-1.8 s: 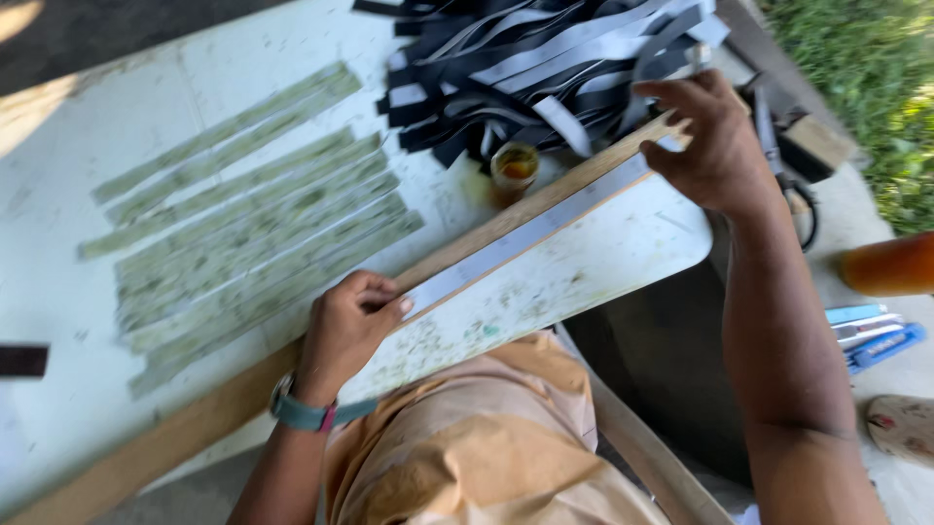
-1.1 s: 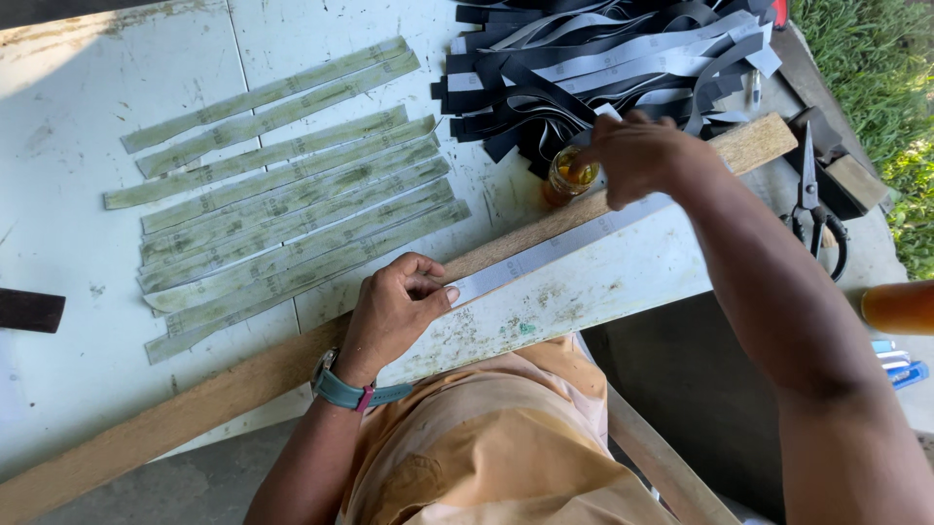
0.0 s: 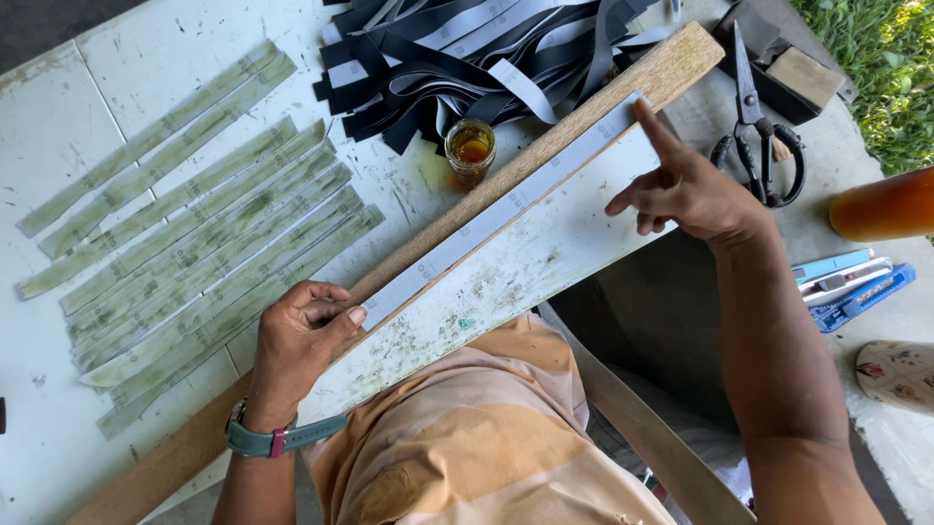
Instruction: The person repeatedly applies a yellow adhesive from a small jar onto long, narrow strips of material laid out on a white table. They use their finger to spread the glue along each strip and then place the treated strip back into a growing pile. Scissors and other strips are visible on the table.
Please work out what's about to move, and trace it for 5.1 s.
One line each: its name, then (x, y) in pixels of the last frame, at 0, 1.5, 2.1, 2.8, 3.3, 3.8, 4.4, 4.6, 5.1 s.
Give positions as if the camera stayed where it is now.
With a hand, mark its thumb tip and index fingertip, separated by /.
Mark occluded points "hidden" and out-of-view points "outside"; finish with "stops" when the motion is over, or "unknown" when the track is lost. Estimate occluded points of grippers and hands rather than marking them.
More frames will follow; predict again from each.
long pale glue-coated strip: (504, 213) (480, 213) (473, 221) (484, 218) (490, 219) (497, 214) (490, 216) (488, 213) (481, 217)
left hand: (360, 312)/(349, 296) (351, 297)/(351, 295) (343, 303)/(343, 299) (355, 306)/(350, 301) (357, 312)/(347, 304) (358, 309)/(351, 299) (355, 301)/(349, 296) (353, 306)/(343, 284) (351, 303)/(334, 282)
right hand: (639, 204)/(644, 109) (428, 358)/(387, 308) (482, 187)/(480, 155) (485, 181)/(472, 154) (629, 154)/(640, 58) (614, 214)/(613, 127) (503, 318)/(460, 231) (484, 320)/(442, 242) (430, 354)/(377, 305)

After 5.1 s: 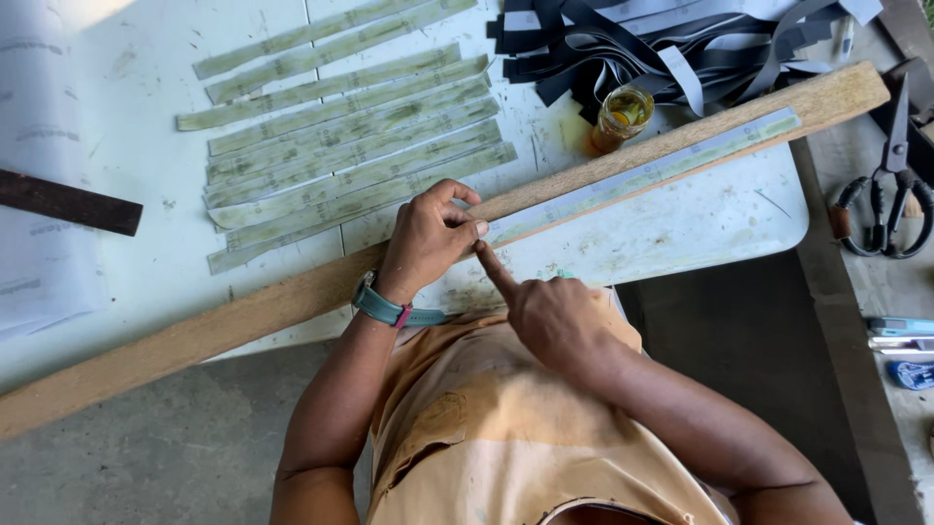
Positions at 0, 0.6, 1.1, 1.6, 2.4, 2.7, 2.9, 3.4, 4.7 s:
left hand: (485, 224)/(474, 201) (485, 224)/(478, 211) (486, 220)/(480, 209) (487, 235)/(477, 218) (479, 237)/(475, 232) (479, 236)/(474, 232) (481, 233)/(476, 228) (477, 234)/(473, 214) (483, 222)/(478, 205)
right hand: (532, 298)/(499, 237) (664, 148)/(610, 108) (725, 178)/(675, 142) (805, 196)/(799, 113) (714, 246)/(712, 147) (695, 240)/(699, 144) (743, 219)/(756, 124) (740, 218)/(759, 133) (667, 150)/(615, 119)

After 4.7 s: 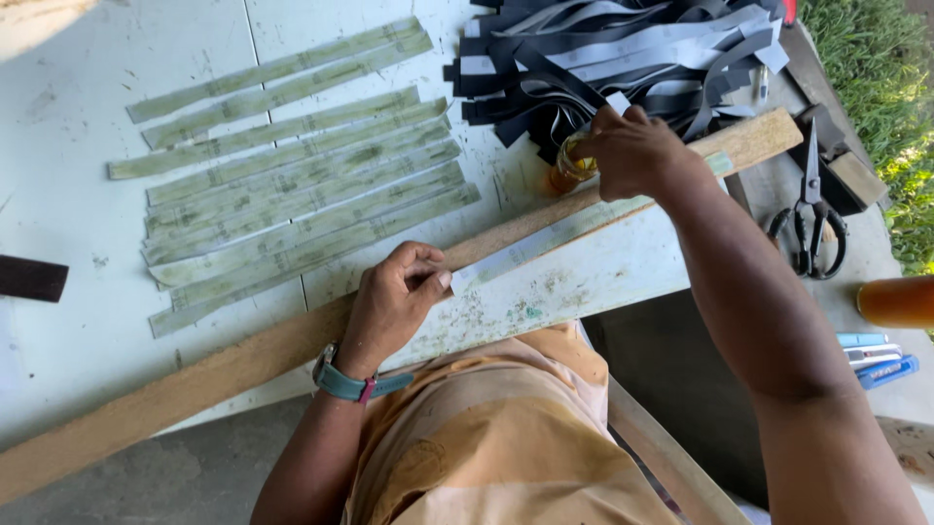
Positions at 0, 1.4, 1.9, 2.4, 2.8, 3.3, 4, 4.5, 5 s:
left hand: (448, 277)/(441, 259) (450, 268)/(439, 252) (452, 269)/(436, 252) (454, 269)/(434, 252) (449, 267)/(432, 253) (429, 249)/(417, 233) (436, 252)/(424, 237) (439, 257)/(436, 249) (445, 264)/(445, 253)
right hand: (618, 193)/(567, 163) (548, 318)/(523, 232) (607, 182)/(603, 158) (592, 189)/(590, 165) (578, 300)/(579, 196) (495, 360)/(471, 267) (529, 327)/(479, 260) (535, 302)/(481, 254) (507, 319)/(470, 268)

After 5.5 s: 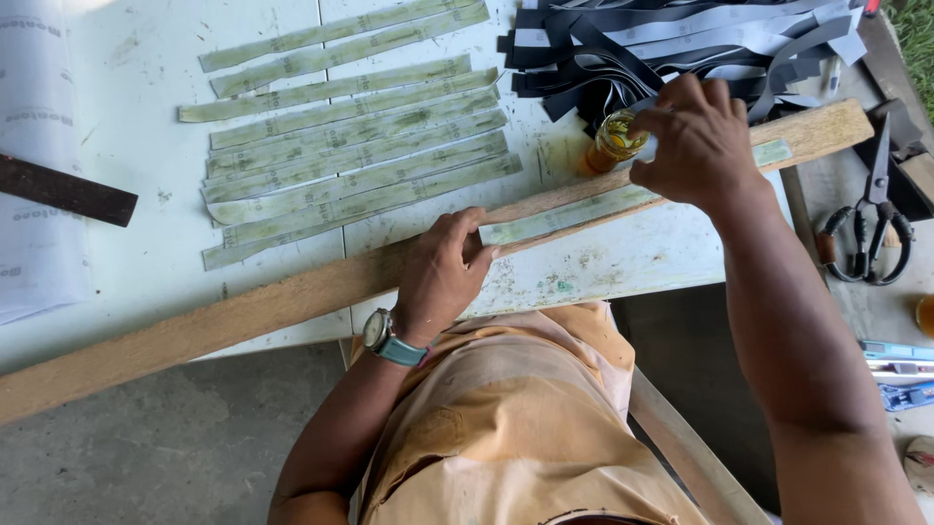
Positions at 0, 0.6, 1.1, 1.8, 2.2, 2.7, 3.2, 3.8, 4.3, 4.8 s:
long pale glue-coated strip: (633, 194) (635, 192) (641, 193) (640, 192) (636, 201) (635, 208) (621, 219) (673, 181) (386, 75) (294, 110)
left hand: (496, 251)/(481, 210) (484, 235)/(473, 210) (480, 236)/(468, 210) (491, 254)/(483, 236) (490, 263)/(481, 247) (484, 254)/(482, 251) (480, 256)/(466, 232) (547, 261)/(521, 229) (144, 60)/(95, 20) (111, 124)/(87, 102)
right hand: (642, 175)/(641, 136) (628, 169)/(625, 138) (579, 300)/(576, 204) (569, 298)/(564, 220) (718, 258)/(715, 214) (820, 203)/(800, 169) (785, 226)/(774, 162) (594, 261)/(574, 163) (548, 100)/(509, 12) (419, 98)/(410, 45)

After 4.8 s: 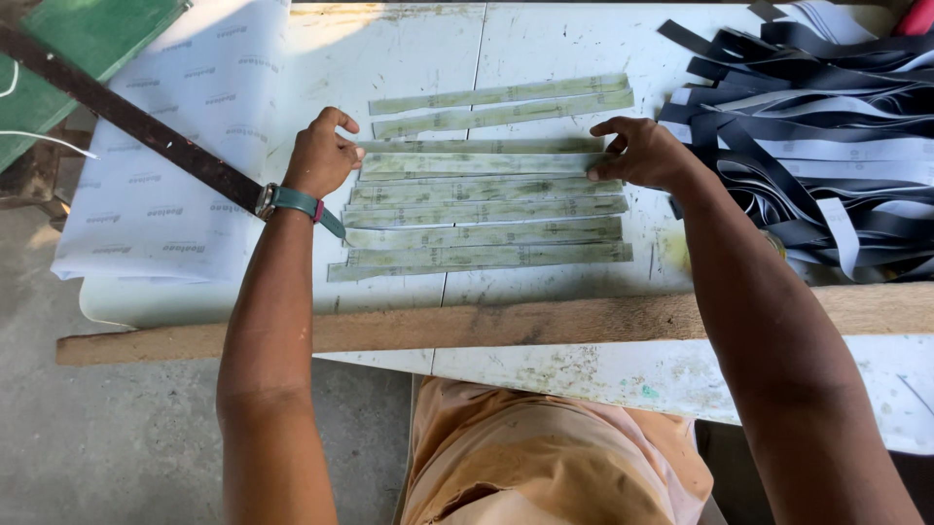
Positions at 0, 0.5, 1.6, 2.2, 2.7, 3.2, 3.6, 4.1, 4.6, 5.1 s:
long pale glue-coated strip: (482, 163) (495, 158) (520, 182) stops
long white strip with black backing: hidden hidden hidden hidden outside outside outside (839, 349) (828, 345) (823, 343)
left hand: (359, 149)/(351, 132) (352, 154)/(363, 139) (580, 309)/(593, 320) (760, 504)/(736, 496) (817, 458)/(818, 426) outside (690, 347)/(684, 327) (639, 344)/(643, 333) (633, 338)/(621, 326) (642, 332)/(627, 307)
right hand: (590, 177)/(597, 131) (645, 131)/(670, 81) (611, 325)/(604, 231) (562, 485)/(560, 421) (897, 281)/outside outside outside outside outside (842, 324)/(771, 266)

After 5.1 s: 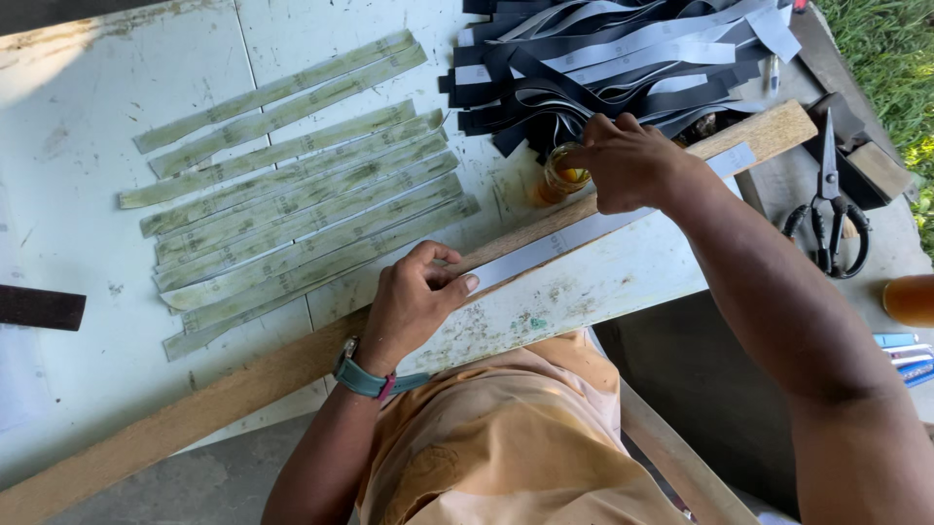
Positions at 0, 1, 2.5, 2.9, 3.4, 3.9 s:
right hand: (622, 195)/(559, 167) (782, 246)/(784, 144) (535, 360)/(510, 265) (519, 351)/(498, 280) (584, 286)/(591, 271) (611, 292)/(613, 207)

